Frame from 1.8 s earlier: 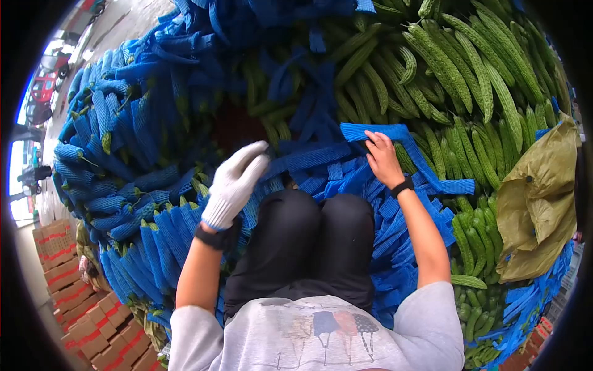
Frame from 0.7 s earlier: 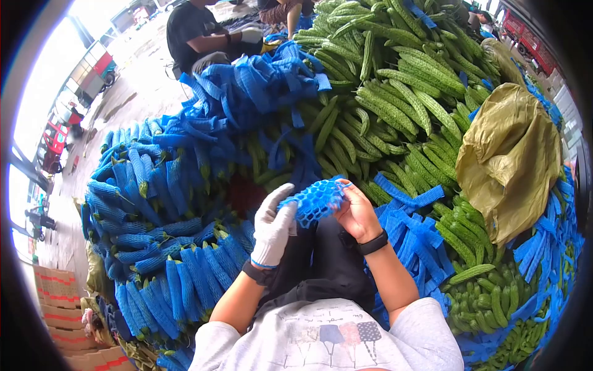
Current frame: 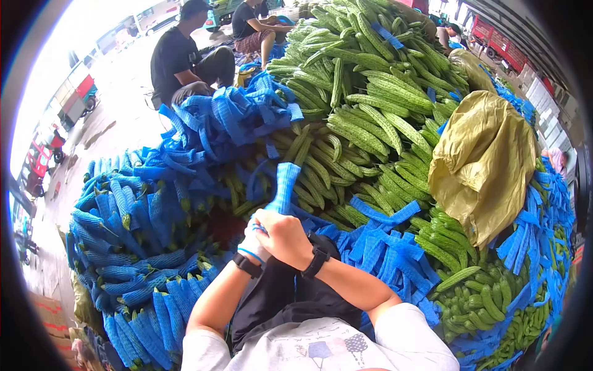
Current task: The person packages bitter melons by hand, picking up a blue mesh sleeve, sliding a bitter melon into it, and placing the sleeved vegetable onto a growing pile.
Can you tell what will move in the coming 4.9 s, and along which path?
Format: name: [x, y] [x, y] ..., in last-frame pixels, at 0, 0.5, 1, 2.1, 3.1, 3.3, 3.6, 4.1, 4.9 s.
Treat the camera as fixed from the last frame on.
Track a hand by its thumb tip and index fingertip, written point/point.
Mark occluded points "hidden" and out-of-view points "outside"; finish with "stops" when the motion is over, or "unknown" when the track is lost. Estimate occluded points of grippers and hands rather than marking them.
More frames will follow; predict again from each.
blue mesh sleeve: [283, 190] [242, 201] [245, 217] [272, 234] [271, 216] [256, 219] [237, 223] [212, 237] outside
green bitter melon: hidden hidden [331, 166] [332, 155] [271, 216] [256, 219] [237, 223] [209, 240] outside
left hand: [276, 224]/[277, 220] [251, 206]/[249, 192] [238, 199]/[247, 191] [286, 215]/[277, 194] [243, 256]/[242, 243] [230, 258]/[228, 247] [211, 261]/[210, 249] [201, 258]/[185, 240] outside
right hand: [258, 229]/[259, 218] [261, 241]/[257, 235] [322, 180]/[325, 170] [298, 190]/[304, 176] [297, 185]/[304, 182] [288, 199]/[298, 180] [273, 198]/[281, 177] [235, 234]/[219, 218] [265, 235]/[258, 230]

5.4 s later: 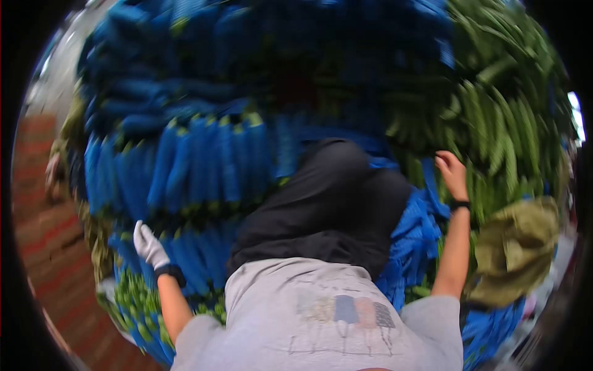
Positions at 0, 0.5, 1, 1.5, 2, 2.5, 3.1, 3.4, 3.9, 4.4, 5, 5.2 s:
blue mesh sleeve: hidden [389, 148] [391, 131] [458, 173] [422, 153] [386, 193] [439, 138] [409, 101] [382, 94] [358, 105] [420, 152] [437, 208]
green bitter melon: hidden hidden hidden hidden hidden hidden hidden hidden hidden [403, 122] [469, 155] [488, 145]
bunch of blue mesh sleeves: hidden hidden [380, 101] [380, 101] [380, 101] [380, 101] [397, 105] [406, 107] [421, 112] [434, 117] stops
left hand: [144, 225]/[141, 220] [318, 112]/[324, 100] [367, 114]/[370, 102] [449, 211]/[455, 172] [413, 184]/[425, 156] [343, 195]/[346, 164] [398, 149]/[397, 145] [398, 126]/[402, 118] [395, 64]/[406, 77] [368, 87]/[365, 79] [445, 148]/[446, 123] [464, 201]/[477, 170]
right hand: [438, 159]/[438, 154] [393, 159]/[394, 159] [397, 154]/[397, 152] [458, 181]/[457, 176] [435, 171]/[439, 159] [401, 179]/[406, 176] [410, 147]/[418, 134] [413, 150]/[425, 130] [412, 129]/[409, 132] [393, 121]/[393, 126] [459, 192]/[452, 191] [467, 191]/[459, 181]

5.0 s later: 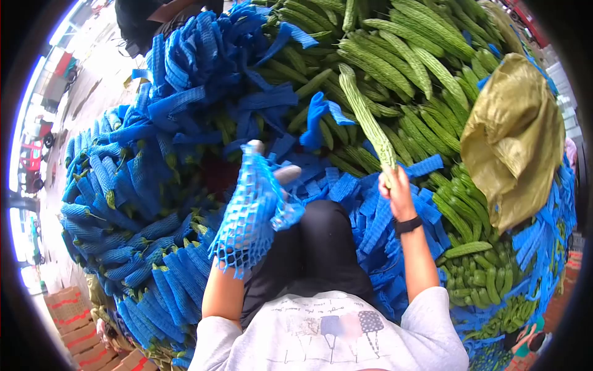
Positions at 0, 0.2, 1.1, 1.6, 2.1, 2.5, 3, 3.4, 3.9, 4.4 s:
blue mesh sleeve: [252, 211] [289, 255] [234, 264] [237, 229] [243, 246] [239, 226] [244, 224] [234, 231] [251, 271] [192, 274]
green bitter melon: [368, 121] [343, 113] [221, 156] [244, 167] [261, 181] [245, 204] [245, 205] [234, 222] [256, 265] [195, 269]
left hand: [276, 183]/[270, 150] [326, 219]/[316, 174] [252, 245]/[242, 220] [248, 260]/[238, 234] [256, 261]/[256, 236] [245, 272]/[239, 254] [241, 285]/[236, 257] [235, 298]/[229, 268] [214, 308]/[228, 286] [201, 278]/[188, 242]
right hand: [385, 165]/[381, 168] [357, 182]/[348, 176] [253, 229]/[261, 223] [277, 149]/[288, 146] [232, 202]/[234, 187] [224, 151]/[228, 131] [262, 153]/[270, 141] [260, 146]/[271, 136] [284, 239]/[250, 229] [239, 268]/[203, 252]

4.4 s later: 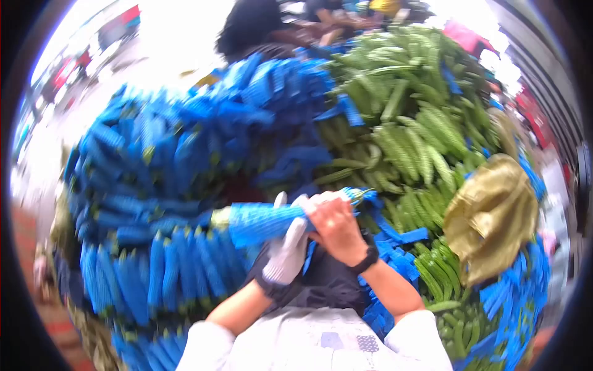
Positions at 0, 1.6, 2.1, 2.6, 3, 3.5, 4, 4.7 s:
blue mesh sleeve: [350, 196] [350, 196] [350, 196] [350, 198] [349, 199] [345, 193] [308, 198] [339, 196]
blue mesh sleeve: hidden hidden hidden hidden [364, 202] [355, 214] [338, 233] [334, 235]
left hand: [296, 219]/[286, 196] [160, 361]/[147, 359] [153, 359]/[147, 362] unknown
right hand: [313, 229]/[308, 201] [329, 221]/[329, 219] [372, 227]/[373, 226] unknown

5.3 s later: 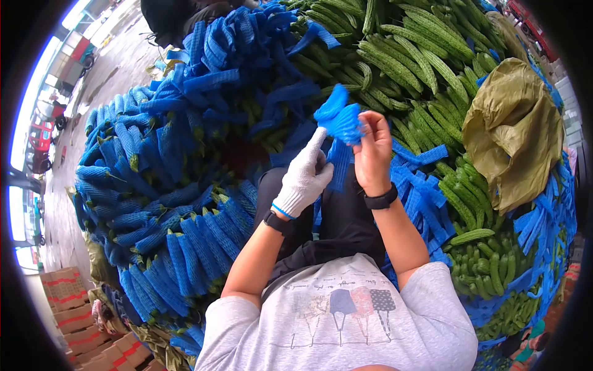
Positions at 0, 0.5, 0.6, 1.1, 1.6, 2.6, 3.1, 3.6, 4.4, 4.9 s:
blue mesh sleeve: [339, 116] [365, 115] [360, 128] [409, 106] [326, 137] [317, 138] [271, 133] [314, 156] [328, 167] [301, 180]
blue mesh sleeve: [339, 165] [327, 153] [327, 131] [329, 147] [299, 140] [299, 140] [299, 140] hidden hidden hidden
green bitter melon: hidden hidden hidden hidden hidden hidden hidden hidden [385, 69] [332, 65]
left hand: [329, 170]/[324, 132] [330, 141]/[317, 114] [336, 135]/[316, 98] [314, 126]/[313, 124] [338, 157]/[331, 128] [315, 170]/[317, 161] [304, 123]/[302, 114] [334, 119]/[333, 113] [365, 131]/[345, 111] [325, 155]/[306, 124]
right hand: [362, 120]/[360, 116] [395, 116]/[395, 110] [387, 121]/[385, 115] [456, 119]/[450, 111] [336, 163]/[341, 145] [295, 177]/[293, 169] [311, 166]/[310, 157] [407, 86]/[413, 79] [384, 92]/[371, 91] [318, 139]/[313, 131]

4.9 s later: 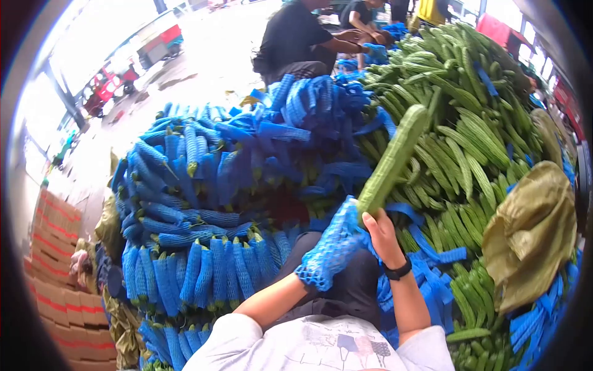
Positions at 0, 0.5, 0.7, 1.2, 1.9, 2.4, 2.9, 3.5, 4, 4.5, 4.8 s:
blue mesh sleeve: [334, 247] [302, 245] [329, 209] [305, 212] [193, 268] [140, 336] hidden hidden hidden hidden hidden
green bitter melon: [392, 162] [355, 177] [341, 197] [310, 207] [188, 266] [138, 333] hidden hidden hidden hidden hidden
blue mesh sleeve: [404, 211] [404, 211] [404, 211] [404, 211] [404, 211] [404, 211] [404, 211] [404, 211] [399, 207] [381, 201] [378, 217]
left hand: [367, 229]/[360, 202] [322, 234]/[323, 215] [309, 243]/[310, 222] [282, 248]/[284, 230] [204, 269]/[187, 254] [148, 341]/[131, 339] [154, 330]/[148, 330] [293, 207]/[297, 197] [377, 228]/[381, 222] [410, 248]/[406, 216] [375, 224]/[376, 208]
right hand: [365, 216]/[363, 209] [320, 208]/[325, 204] [361, 168]/[368, 169] [344, 191]/[356, 175] [245, 275]/[223, 257] [320, 232]/[317, 226] [374, 227]/[374, 223] [420, 236]/[421, 236] [405, 223]/[409, 217] [405, 218]/[401, 213] [371, 238]/[386, 210]

